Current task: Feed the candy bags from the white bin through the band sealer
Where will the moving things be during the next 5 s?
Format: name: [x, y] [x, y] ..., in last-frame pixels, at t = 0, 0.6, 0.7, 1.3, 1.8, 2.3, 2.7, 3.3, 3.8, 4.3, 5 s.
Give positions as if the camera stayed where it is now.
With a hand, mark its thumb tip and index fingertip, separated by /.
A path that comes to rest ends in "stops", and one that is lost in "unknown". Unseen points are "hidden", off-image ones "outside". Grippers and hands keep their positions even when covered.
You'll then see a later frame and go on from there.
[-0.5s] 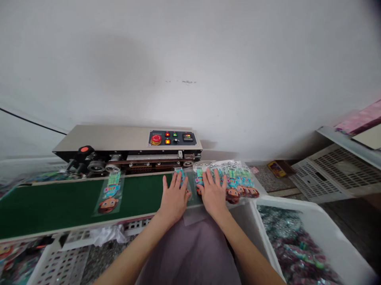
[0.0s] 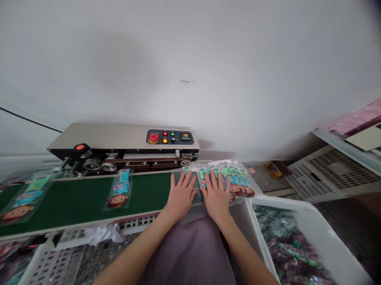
doll-print candy bag: [187, 186] [118, 189] [118, 189] [118, 189] hidden hidden hidden hidden hidden hidden hidden
doll-print candy bag: [203, 182] [195, 184] [192, 183] [131, 189] [131, 189] hidden hidden hidden hidden hidden hidden
doll-print candy bag: hidden hidden hidden [188, 185] [142, 188] [142, 188] [142, 188] hidden hidden hidden hidden
doll-print candy bag: hidden hidden hidden hidden [199, 185] [192, 184] [169, 184] [95, 193] [95, 193] hidden hidden
doll-print candy bag: hidden hidden hidden hidden hidden [203, 185] [194, 185] [171, 185] [113, 193] [113, 193] hidden
doll-print candy bag: hidden hidden hidden hidden hidden hidden [203, 183] [198, 182] [191, 183] [144, 190] [144, 190]
doll-print candy bag: hidden hidden hidden hidden hidden hidden hidden hidden hidden [225, 182] [194, 183]
left hand: [194, 190]/[195, 178] [198, 191]/[201, 179] [193, 191]/[196, 179] [192, 189]/[195, 178] [200, 193]/[205, 180] [199, 191]/[201, 178] [190, 187]/[189, 176] [182, 186]/[182, 174] [189, 194]/[192, 182] [211, 201]/[214, 191] [198, 195]/[200, 182]
right hand: [202, 186]/[205, 174] [208, 188]/[205, 177] [202, 187]/[199, 177] [202, 186]/[201, 175] [211, 186]/[211, 178] [209, 187]/[207, 177] [201, 185]/[199, 176] [197, 186]/[197, 176] [191, 186]/[190, 175] [233, 181]/[237, 172] [206, 184]/[209, 172]

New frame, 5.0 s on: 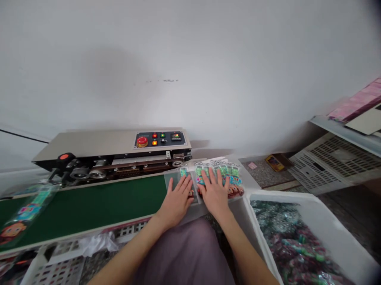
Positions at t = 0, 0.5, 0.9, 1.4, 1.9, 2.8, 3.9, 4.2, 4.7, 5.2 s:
doll-print candy bag: [186, 184] [136, 194] [136, 194] [136, 194] hidden hidden hidden hidden hidden hidden
doll-print candy bag: hidden [191, 183] [191, 187] [191, 184] [160, 188] [29, 215] hidden hidden hidden hidden
doll-print candy bag: hidden hidden hidden hidden [192, 185] [188, 187] [94, 205] [94, 205] hidden hidden
doll-print candy bag: hidden hidden hidden hidden hidden hidden [192, 185] [192, 184] [187, 185] [150, 189]
doll-print candy bag: hidden hidden hidden hidden hidden hidden hidden hidden [200, 182] [189, 185]
left hand: [191, 197]/[194, 182] [181, 197]/[185, 186] [190, 201]/[192, 187] [199, 195]/[199, 181] [178, 191]/[181, 179] [196, 188]/[197, 176] [191, 194]/[193, 183] [195, 189]/[196, 176] [191, 190]/[192, 178] [192, 189]/[190, 177]
right hand: [200, 184]/[202, 171] [191, 185]/[192, 174] [204, 183]/[205, 173] [203, 185]/[202, 175] [195, 185]/[196, 174] [207, 186]/[206, 174] [201, 188]/[198, 178] [200, 188]/[196, 176] [203, 185]/[200, 176] [216, 182]/[216, 171]

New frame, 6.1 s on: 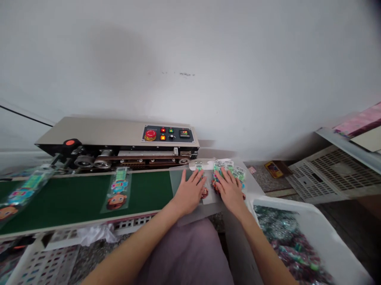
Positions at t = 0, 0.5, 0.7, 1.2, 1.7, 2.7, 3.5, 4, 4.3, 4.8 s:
doll-print candy bag: [201, 182] [166, 184] [143, 186] [143, 186] hidden hidden hidden hidden hidden hidden
doll-print candy bag: hidden [210, 183] [193, 183] [190, 182] [147, 185] [147, 185] hidden hidden hidden hidden
doll-print candy bag: hidden hidden hidden [207, 180] [200, 181] [190, 183] [113, 191] [113, 191] [113, 191] hidden
doll-print candy bag: hidden hidden hidden hidden hidden [207, 186] [194, 184] [153, 185] stops
doll-print candy bag: hidden hidden hidden hidden hidden hidden [209, 184] [201, 183] [196, 183] [167, 185]
doll-print candy bag: hidden hidden hidden hidden hidden hidden hidden [209, 182] [210, 181] [197, 184]
left hand: [204, 189]/[207, 179] [172, 186]/[177, 176] [183, 187]/[187, 178] [194, 192]/[195, 179] [193, 188]/[196, 177] [198, 190]/[198, 178] [200, 187]/[200, 175] [197, 190]/[200, 177] [199, 190]/[202, 179] [186, 186]/[187, 175]
right hand: [219, 182]/[215, 172] [198, 182]/[197, 172] [192, 178]/[192, 166] [214, 186]/[210, 175] [203, 184]/[204, 171] [211, 189]/[205, 179] [212, 184]/[207, 175] [209, 186]/[205, 175] [210, 184]/[207, 175] [204, 181]/[202, 171]

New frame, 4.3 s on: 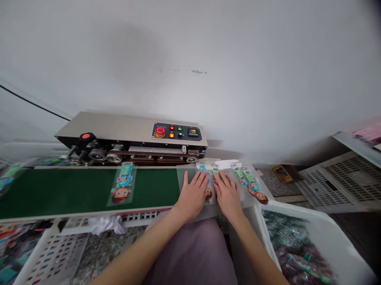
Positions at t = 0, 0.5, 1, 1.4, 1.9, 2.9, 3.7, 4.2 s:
doll-print candy bag: [204, 182] [174, 182] [114, 185] [114, 185] hidden hidden hidden hidden
doll-print candy bag: [218, 181] [205, 183] [197, 183] [175, 183] [114, 186] hidden hidden hidden
doll-print candy bag: hidden hidden [228, 181] [216, 181] [216, 181] [172, 182] [62, 188] hidden
doll-print candy bag: hidden hidden hidden hidden [223, 182] [205, 183] stops
doll-print candy bag: hidden hidden hidden hidden hidden [230, 182] [207, 182] [189, 182]
left hand: [206, 190]/[209, 178] [194, 184]/[194, 174] [204, 190]/[204, 177] [185, 185]/[185, 174] [211, 190]/[217, 174] [197, 181]/[195, 170] [205, 191]/[205, 178] [188, 195]/[191, 181]
right hand: [217, 184]/[215, 174] [212, 181]/[210, 171] [225, 184]/[228, 175] [209, 181]/[212, 173] [225, 184]/[227, 175] [218, 180]/[220, 169] [210, 185]/[209, 173] [192, 182]/[190, 170]

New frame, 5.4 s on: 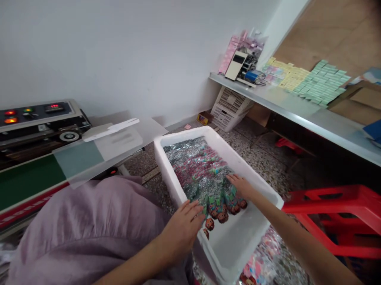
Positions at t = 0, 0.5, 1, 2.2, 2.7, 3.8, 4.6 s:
bunch of doll-print candy bags: [229, 198] [229, 198] [234, 198] [233, 200] [232, 201] [246, 199] [151, 142]
left hand: [197, 226]/[206, 218] [216, 207]/[216, 207] [231, 202]/[227, 191] [223, 203]/[224, 192] [221, 203]/[221, 202] [242, 206]/[237, 185] [129, 142]/[136, 132]
right hand: [239, 192]/[225, 177] [235, 190]/[230, 182] [239, 196]/[230, 186] [242, 199]/[233, 192] [241, 199]/[233, 192] [251, 197]/[241, 190] [153, 136]/[146, 127]

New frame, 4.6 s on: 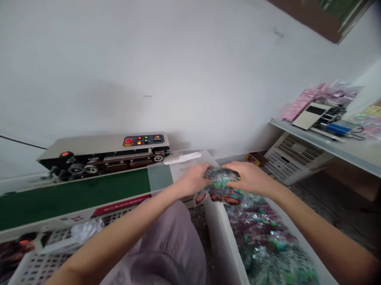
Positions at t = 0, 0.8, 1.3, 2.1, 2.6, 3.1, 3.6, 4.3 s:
bunch of doll-print candy bags: [221, 184] [181, 163] [187, 159] [193, 167] [195, 169] [190, 169] stops
doll-print candy bag: hidden hidden hidden hidden hidden [176, 170] [171, 170] [134, 179]
left hand: [209, 182]/[214, 174] [174, 162]/[172, 153] [181, 157]/[177, 150] [183, 160]/[179, 159] [180, 172]/[182, 159] [171, 163]/[174, 155] [175, 178]/[178, 168] [165, 179]/[167, 171]
right hand: [229, 182]/[221, 171] [185, 159]/[181, 152] [188, 152]/[188, 149] [192, 158]/[193, 150] [191, 161]/[190, 154] [192, 157]/[191, 153] [180, 160]/[181, 155] [182, 165]/[183, 160]

